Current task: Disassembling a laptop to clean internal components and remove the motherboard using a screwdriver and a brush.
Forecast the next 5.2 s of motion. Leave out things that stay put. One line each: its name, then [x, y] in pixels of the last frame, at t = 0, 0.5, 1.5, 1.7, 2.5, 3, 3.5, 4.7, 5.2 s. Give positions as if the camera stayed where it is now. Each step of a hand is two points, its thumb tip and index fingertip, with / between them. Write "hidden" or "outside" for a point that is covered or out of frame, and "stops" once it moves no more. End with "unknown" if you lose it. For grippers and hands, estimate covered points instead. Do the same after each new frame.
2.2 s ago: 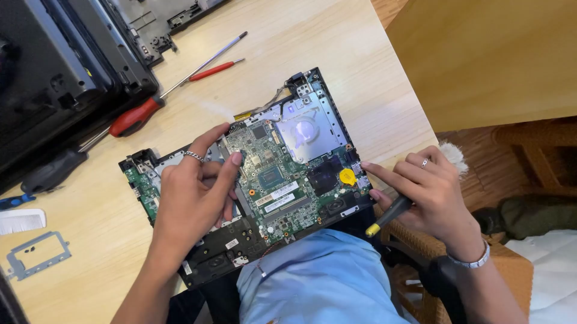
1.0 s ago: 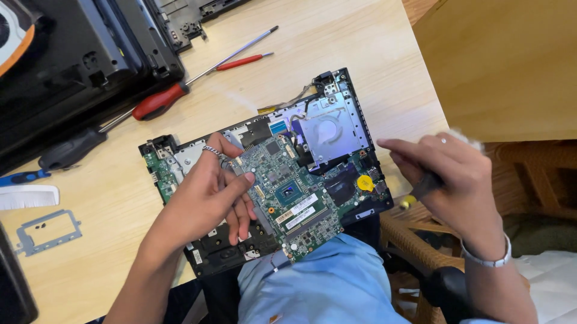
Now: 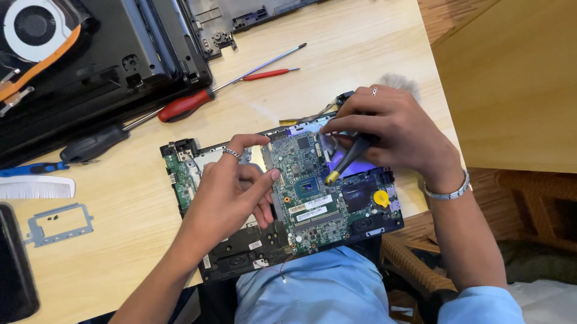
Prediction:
black-handled brush with white bristles: [363, 141] [450, 185] [446, 212] [446, 210] [442, 214] [435, 212] [426, 214] [421, 211] [460, 216]
left hand: [276, 174]/[271, 150] [281, 174]/[272, 152] [280, 172]/[272, 152] [305, 198]/[305, 188] [314, 211]/[315, 210] [322, 233]/[335, 215] [324, 238]/[343, 234] [284, 200]/[292, 183] [265, 185]/[267, 177]
right hand: [331, 137]/[324, 132] [411, 175]/[397, 158] [404, 205]/[398, 176] [424, 208]/[398, 174] [403, 212]/[397, 172] [403, 213]/[387, 191] [414, 223]/[377, 185] [394, 214]/[374, 183] [448, 232]/[423, 200]

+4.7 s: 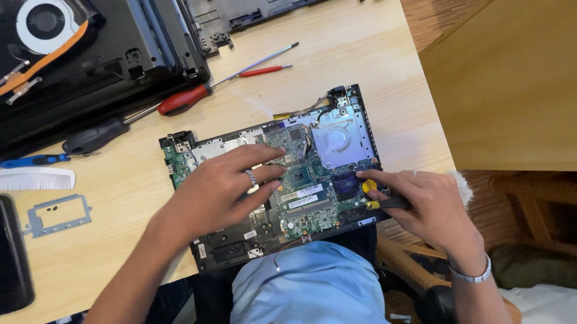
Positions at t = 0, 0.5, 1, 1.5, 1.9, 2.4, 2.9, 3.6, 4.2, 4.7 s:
green laptop motherboard: [305, 176] [297, 177] [296, 179] [295, 179] [290, 173] [296, 180] [292, 180] [292, 177] [291, 182] [297, 180]
black-handled brush with white bristles: [408, 201] [440, 199] [393, 115] [381, 159] [344, 211] [376, 173] [387, 195] [375, 221] [420, 168] [419, 205]
left hand: [275, 188]/[283, 172] [257, 173]/[259, 166] [253, 175]/[257, 167] [251, 177]/[257, 167] [250, 176]/[256, 168] [250, 178]/[258, 169] [253, 175]/[257, 171] [254, 175]/[262, 169] [254, 177]/[253, 170] [266, 186]/[269, 158]
right hand: [383, 205]/[362, 175] [429, 213]/[407, 188] [371, 98]/[384, 97] [345, 156]/[350, 142] [313, 231]/[307, 219] [354, 174]/[350, 161] [360, 191]/[354, 181] [366, 229]/[345, 212] [408, 193]/[409, 182] [387, 238]/[413, 212]

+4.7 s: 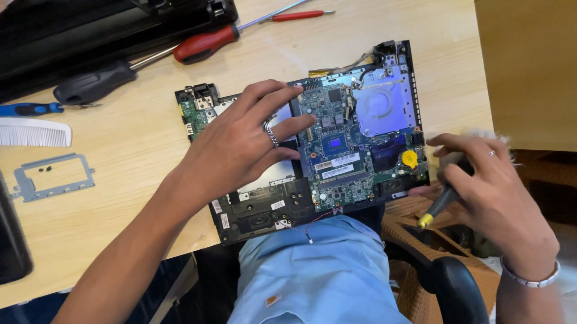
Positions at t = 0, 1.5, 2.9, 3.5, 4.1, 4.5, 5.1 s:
green laptop motherboard: [341, 146] [362, 82] outside [367, 30] stops
black-handled brush with white bristles: [458, 178] [524, 197] [459, 172] [470, 169] [485, 128] [455, 81] [440, 77]
left hand: [300, 152]/[308, 119] [293, 47]/[289, 50] outside outside [54, 214]/[28, 171] [60, 202]/[13, 155] [54, 196]/[13, 160]
right hand: [417, 211]/[451, 185] [518, 173]/[537, 195] [451, 142]/[455, 166] [458, 139]/[464, 160] [447, 124]/[469, 116] [433, 96]/[435, 73] [389, 93]/[413, 80]

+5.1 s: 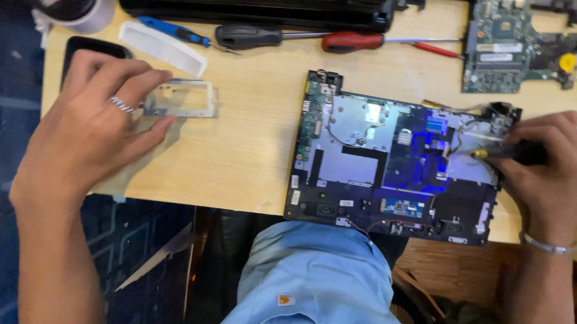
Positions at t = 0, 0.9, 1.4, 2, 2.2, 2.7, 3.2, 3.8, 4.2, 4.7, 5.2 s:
black-handled brush with white bristles: [532, 152] [539, 152] [544, 168] stops
rectangular metal bracket: [180, 99] [327, 164] [403, 205] [404, 206] [404, 205] [402, 205] [394, 206] [393, 206] [399, 207] stops
left hand: [170, 117]/[165, 74] [312, 179]/[312, 140] [398, 216]/[409, 185] [403, 220]/[414, 187] [403, 218]/[413, 185] [396, 222]/[396, 206] [365, 238]/[369, 222] [395, 246]/[388, 236] [381, 223]/[388, 194] [377, 217]/[383, 194] [369, 210]/[373, 199]
right hand: [479, 148]/[511, 145] [540, 147]/outside [448, 224]/[452, 202] [436, 229]/[441, 214] [435, 228]/[440, 212] [433, 227]/[436, 213] [424, 232]/[427, 220] [432, 223]/[430, 215] [430, 221]/[431, 205] [429, 218]/[432, 202] [427, 216]/[431, 201]

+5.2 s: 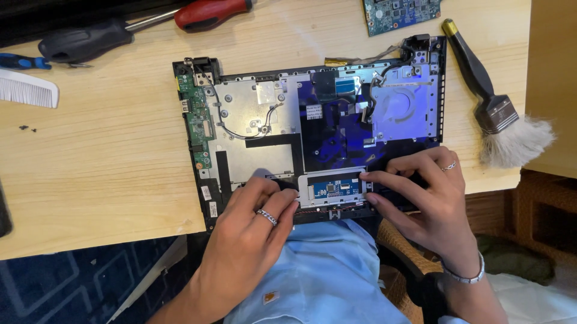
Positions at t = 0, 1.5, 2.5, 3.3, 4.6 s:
tiny black screw: hidden hidden outside [24, 134] [71, 135]
left hand: [293, 204]/[293, 192] [292, 215]/[312, 194] [106, 165]/[120, 160] [23, 148]/[20, 138] [48, 152]/[55, 143]
right hand: [367, 190]/[366, 174] [336, 197]/[328, 175] [359, 207]/[325, 172] [338, 200]/[328, 177] [338, 200]/[330, 176]

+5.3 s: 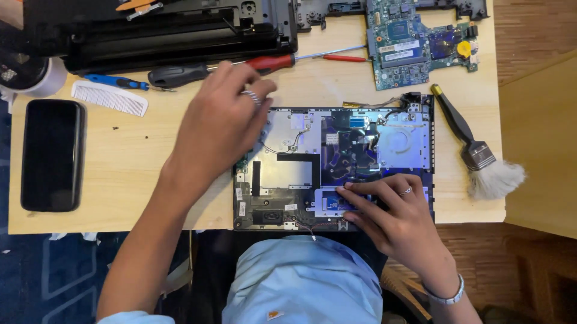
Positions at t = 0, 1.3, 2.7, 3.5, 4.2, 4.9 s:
small thin red screwdriver: [346, 59] [107, 172] [249, 190] [284, 197] stops
tiny black screw: [146, 137] [146, 137] hidden [311, 203] stops
left hand: [268, 100]/[267, 88] [118, 165]/[110, 165] [247, 188]/[252, 188] [283, 197]/[286, 198] stops

